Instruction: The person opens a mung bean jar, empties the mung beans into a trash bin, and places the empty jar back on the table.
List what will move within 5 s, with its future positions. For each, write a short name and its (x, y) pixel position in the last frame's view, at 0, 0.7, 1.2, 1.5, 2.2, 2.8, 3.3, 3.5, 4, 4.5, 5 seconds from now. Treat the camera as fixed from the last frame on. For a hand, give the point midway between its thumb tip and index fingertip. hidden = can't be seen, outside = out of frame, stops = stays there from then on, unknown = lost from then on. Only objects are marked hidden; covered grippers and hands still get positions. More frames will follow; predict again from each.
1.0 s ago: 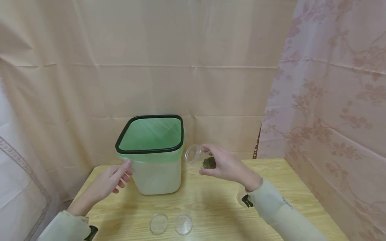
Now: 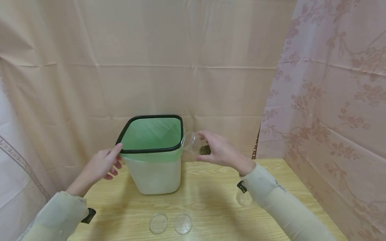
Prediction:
clear plastic jar: (197, 145) (194, 138) (192, 135) (191, 132) (189, 129) (189, 128) (189, 127) (189, 127) (188, 126) stops
left hand: (123, 154) (122, 145) stops
right hand: (197, 146) (194, 139) (193, 135) (191, 133) (188, 129) (187, 129) (186, 128) (186, 128) (184, 127) stops

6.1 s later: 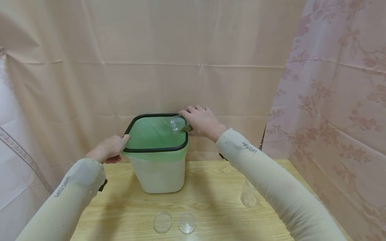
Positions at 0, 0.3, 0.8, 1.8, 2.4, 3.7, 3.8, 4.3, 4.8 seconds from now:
clear plastic jar: (186, 123) (186, 122) (185, 121) (184, 121) (184, 120) (179, 119) stops
right hand: (185, 125) (185, 124) (186, 124) (185, 122) (185, 121) (180, 120) stops

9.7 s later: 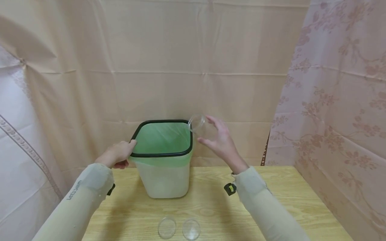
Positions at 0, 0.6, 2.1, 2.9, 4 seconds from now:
clear plastic jar: (203, 130) (206, 133) (210, 147) (211, 155) (211, 164)
right hand: (202, 128) (206, 132) (209, 146) (209, 154) (210, 164)

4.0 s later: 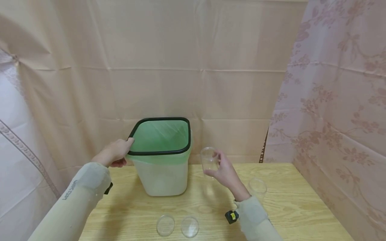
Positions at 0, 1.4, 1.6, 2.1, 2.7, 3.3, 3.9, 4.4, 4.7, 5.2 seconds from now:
clear plastic jar: (210, 162) (212, 175) (213, 178) (212, 179) stops
right hand: (209, 162) (212, 173) (212, 174) (213, 175) (213, 176) (212, 178) (213, 179) (214, 179) (214, 179) (216, 176)

